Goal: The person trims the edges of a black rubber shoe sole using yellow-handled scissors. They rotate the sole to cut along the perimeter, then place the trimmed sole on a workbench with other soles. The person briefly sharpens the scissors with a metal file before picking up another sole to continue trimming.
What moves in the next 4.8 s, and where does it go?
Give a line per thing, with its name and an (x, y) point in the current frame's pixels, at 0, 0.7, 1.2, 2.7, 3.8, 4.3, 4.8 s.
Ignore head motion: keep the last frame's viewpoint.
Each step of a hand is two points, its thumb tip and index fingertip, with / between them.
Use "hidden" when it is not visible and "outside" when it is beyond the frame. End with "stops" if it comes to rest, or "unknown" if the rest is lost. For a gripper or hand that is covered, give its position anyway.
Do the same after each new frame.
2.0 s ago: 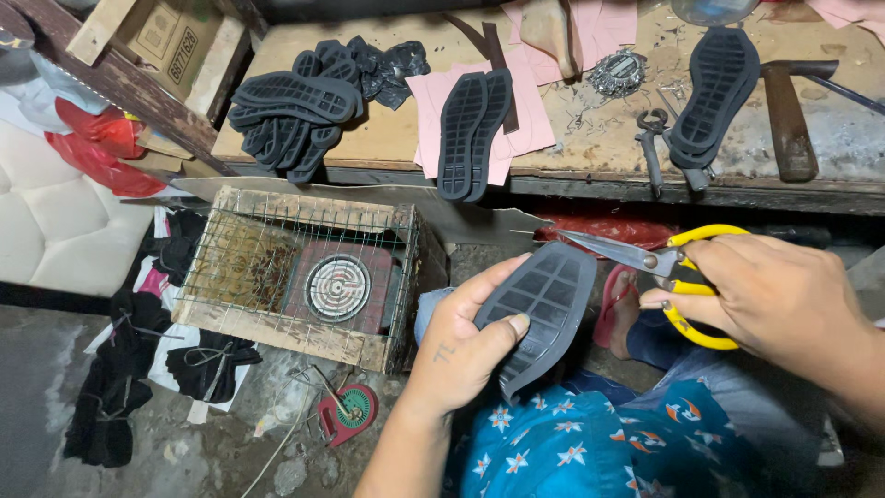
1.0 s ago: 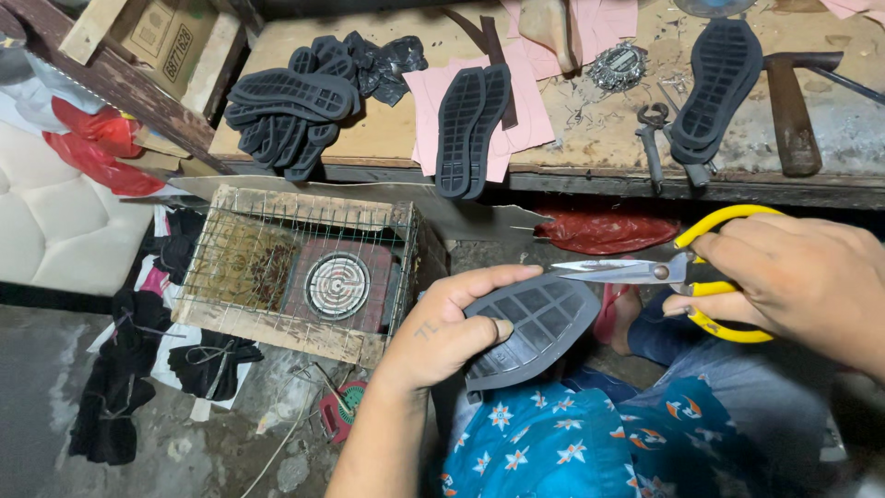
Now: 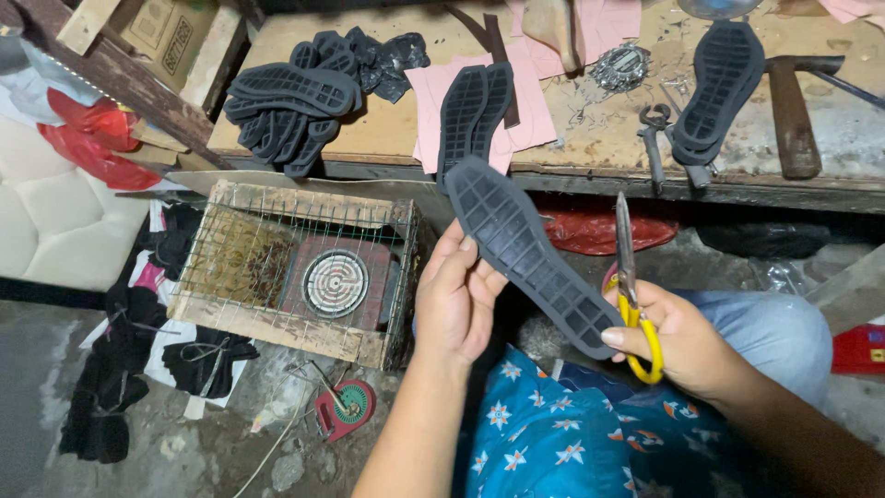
yellow-handled scissors: (629, 293) (831, 80) (764, 164) (585, 385) (558, 436) stops
black rubber shoe sole: (532, 256) (739, 65) (703, 91) stops
black rubber shoe sole: (459, 122) (459, 122) (419, 122) (381, 294) (414, 393) (426, 393) (432, 387)
left hand: (468, 243)/(479, 213) (446, 233)/(416, 206) (406, 160)/(386, 145) (347, 343)/(333, 279) (348, 428)/(346, 392) (364, 432)/(389, 399) (363, 417)/(376, 371)
right hand: (607, 335)/(597, 305) (748, 86)/(768, 84) (730, 186)/(726, 181) (580, 452)/(579, 364) outside/(562, 421) outside/(573, 451) (554, 483)/(537, 405)

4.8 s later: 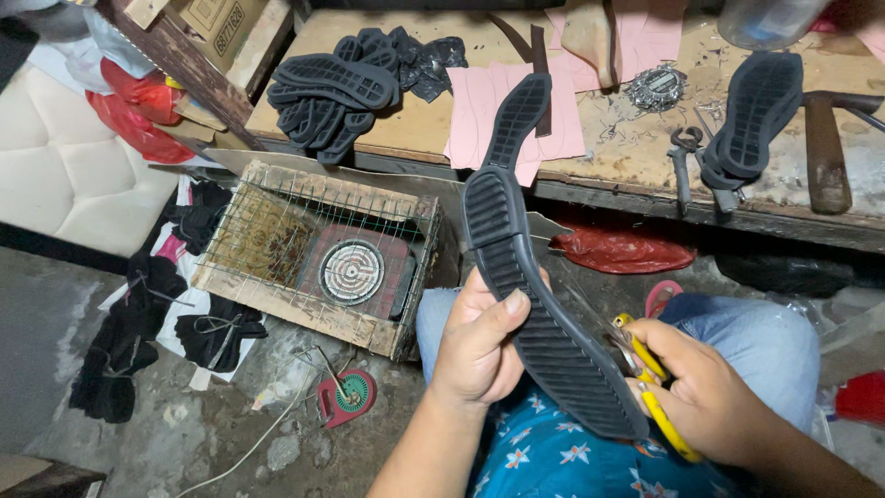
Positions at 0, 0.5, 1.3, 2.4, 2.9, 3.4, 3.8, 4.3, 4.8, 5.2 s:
yellow-handled scissors: (631, 357) (623, 349) (625, 337) (621, 333) (620, 326) (619, 320) (621, 320) (627, 324) (636, 333) (632, 340)
black rubber shoe sole: (536, 311) (542, 320) (564, 326) (561, 328) (566, 339) (574, 343) (581, 347) (585, 348) (563, 312) (573, 329)
left hand: (522, 300)/(528, 274) (534, 301)/(539, 279) (558, 317)/(576, 298) (546, 307)/(571, 299) (530, 300)/(551, 274) (539, 299)/(544, 265) (550, 304)/(557, 270) (549, 307)/(559, 278) (537, 305)/(544, 284) (548, 317)/(558, 298)
right hand: (626, 389)/(616, 333) (616, 395)/(623, 340) (607, 387)/(631, 332) (599, 377)/(629, 332) (610, 371)/(631, 327) (608, 362)/(629, 313) (609, 360)/(632, 313) (616, 367)/(637, 325) (620, 375)/(642, 316) (611, 386)/(637, 339)

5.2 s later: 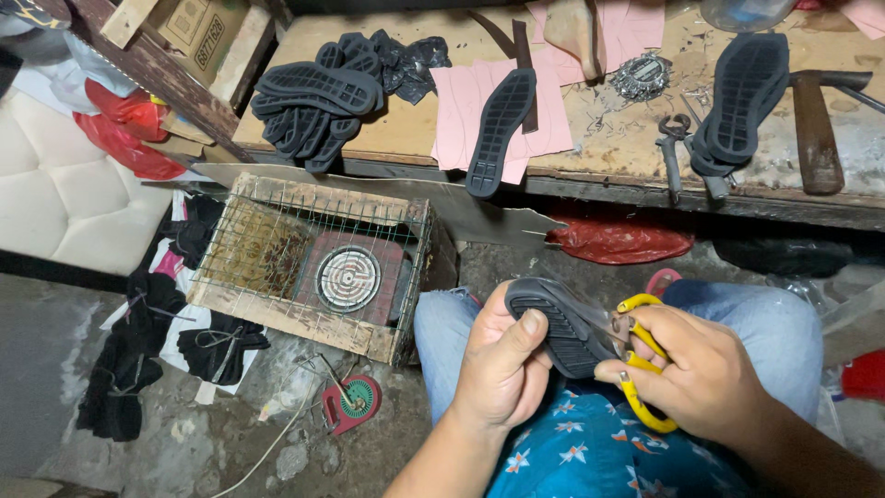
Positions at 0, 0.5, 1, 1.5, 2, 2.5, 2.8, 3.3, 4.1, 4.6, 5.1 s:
yellow-handled scissors: (621, 332) (639, 341) (635, 336) (653, 343) (656, 342) (670, 340) (673, 344) (681, 341) (673, 341) (671, 279) (654, 318)
black rubber shoe sole: (560, 326) (548, 327) (566, 335) (549, 331) (556, 333) (558, 330) (556, 329) (558, 329) (561, 332) (591, 306) (518, 285)
left hand: (534, 316)/(544, 296) (534, 322)/(540, 289) (548, 328)/(556, 296) (546, 337)/(551, 302) (555, 341)/(562, 313) (560, 345)/(570, 320) (559, 342)/(568, 316) (564, 348)/(574, 322) (568, 351)/(578, 325) (586, 325)/(566, 324) (528, 291)/(553, 280)
right hand: (603, 379)/(626, 331) (618, 391)/(640, 348) (615, 389)/(633, 334) (656, 403)/(664, 356) (649, 406)/(662, 354) (672, 406)/(678, 333) (684, 411)/(679, 343) (695, 404)/(688, 326) (677, 402)/(687, 331) (626, 313)/(639, 285) (624, 367)/(637, 302)

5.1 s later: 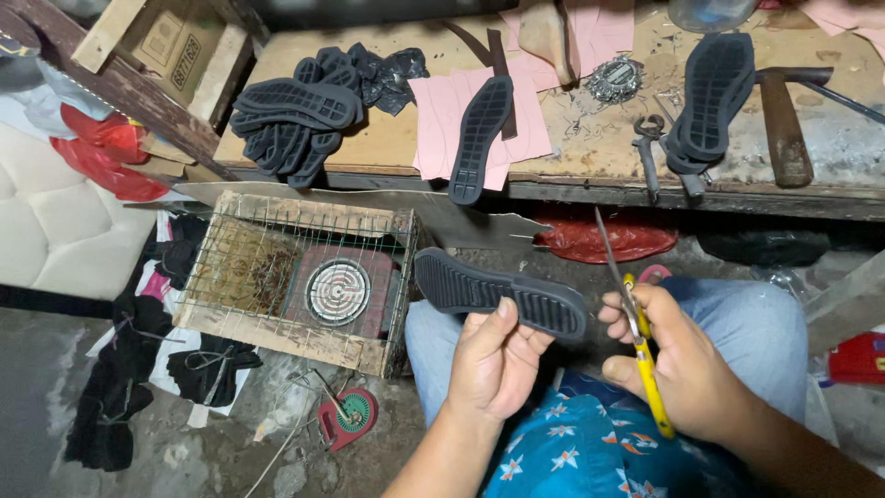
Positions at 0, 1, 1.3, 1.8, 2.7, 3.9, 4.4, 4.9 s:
yellow-handled scissors: (632, 318) (632, 339) (625, 337) (637, 329) (638, 333) (634, 335) (632, 343) (622, 334)
black rubber shoe sole: (495, 293) (466, 286) (475, 290) (470, 288) (480, 290) (500, 295) (473, 289) (481, 294)
left hand: (504, 299)/(529, 286) (474, 298)/(487, 275) (481, 300)/(496, 279) (482, 300)/(492, 282) (490, 305)/(498, 281) (513, 321)/(493, 258) (488, 303)/(492, 286) (505, 309)/(508, 292)
right hand: (606, 368)/(614, 303) (620, 391)/(636, 346) (619, 390)/(635, 342) (625, 385)/(635, 328) (644, 388)/(654, 342) (643, 393)/(642, 349) (641, 400)/(642, 349) (619, 388)/(632, 344)

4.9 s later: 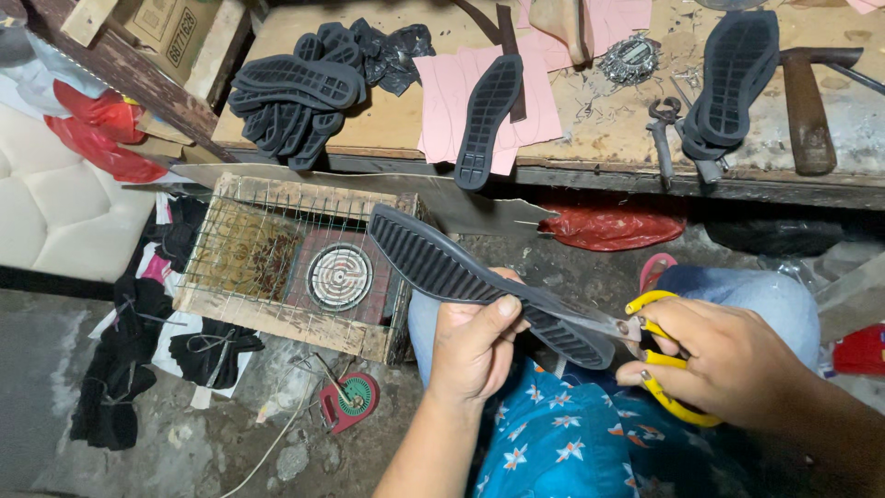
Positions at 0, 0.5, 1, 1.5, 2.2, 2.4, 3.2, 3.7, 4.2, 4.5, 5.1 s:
black rubber shoe sole: (488, 288) (490, 290) (482, 295) (498, 294) (507, 304) (513, 309) (531, 310) (543, 317) (553, 324) (551, 314) (543, 315)
left hand: (513, 304)/(517, 286) (514, 308)/(521, 296) (512, 305)/(516, 290) (522, 309)/(529, 296) (524, 315)/(534, 299) (530, 321)/(540, 302) (522, 316)/(545, 290) (533, 322)/(557, 305) (546, 324)/(566, 295) (548, 332)/(566, 302) (529, 312)/(538, 272)
right hand: (628, 386)/(643, 340) (635, 390)/(645, 328) (635, 392)/(645, 339) (631, 387)/(647, 339) (625, 385)/(631, 340) (623, 382)/(628, 337) (617, 377)/(625, 333) (616, 378)/(625, 328) (616, 382)/(638, 341) (630, 382)/(640, 339) (625, 374)/(626, 325)

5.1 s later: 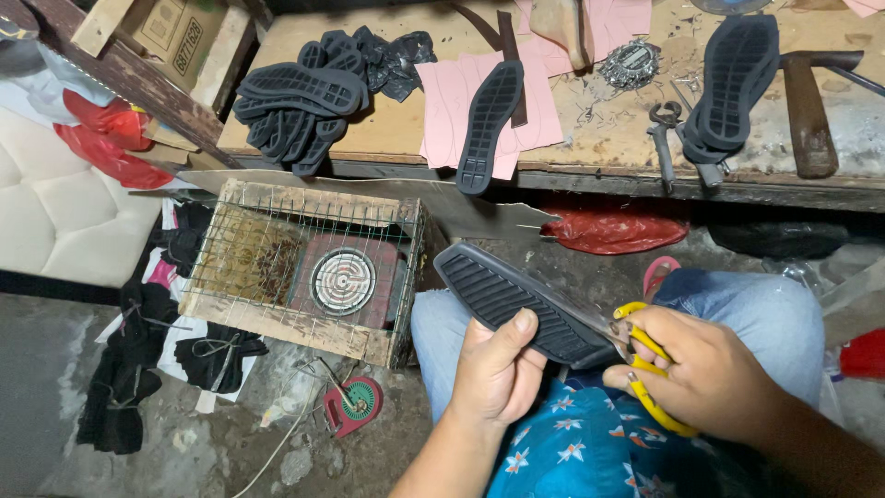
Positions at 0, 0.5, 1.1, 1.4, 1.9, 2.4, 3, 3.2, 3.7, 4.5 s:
yellow-handled scissors: (624, 336) (626, 342) (625, 334) (628, 339) (624, 343) (624, 341) (625, 337) (626, 340) (652, 332) (668, 340)
black rubber shoe sole: (542, 318) (546, 323) (559, 330) (551, 328) (540, 324) (551, 331) (557, 334) (556, 336) (544, 331) (545, 338)
left hand: (527, 315)/(537, 275) (529, 318)/(540, 281) (556, 334)/(561, 303) (556, 333)/(562, 298) (519, 317)/(527, 286) (539, 323)/(542, 300) (551, 331)/(556, 308) (549, 332)/(554, 308) (540, 329)/(554, 316) (546, 345)/(556, 339)
right hand: (625, 378)/(626, 328) (626, 401)/(644, 378) (622, 383)/(628, 334) (633, 388)/(641, 352) (622, 382)/(621, 333) (613, 391)/(635, 353) (610, 385)/(622, 328) (618, 393)/(630, 348) (650, 389)/(658, 335) (672, 403)/(673, 325)

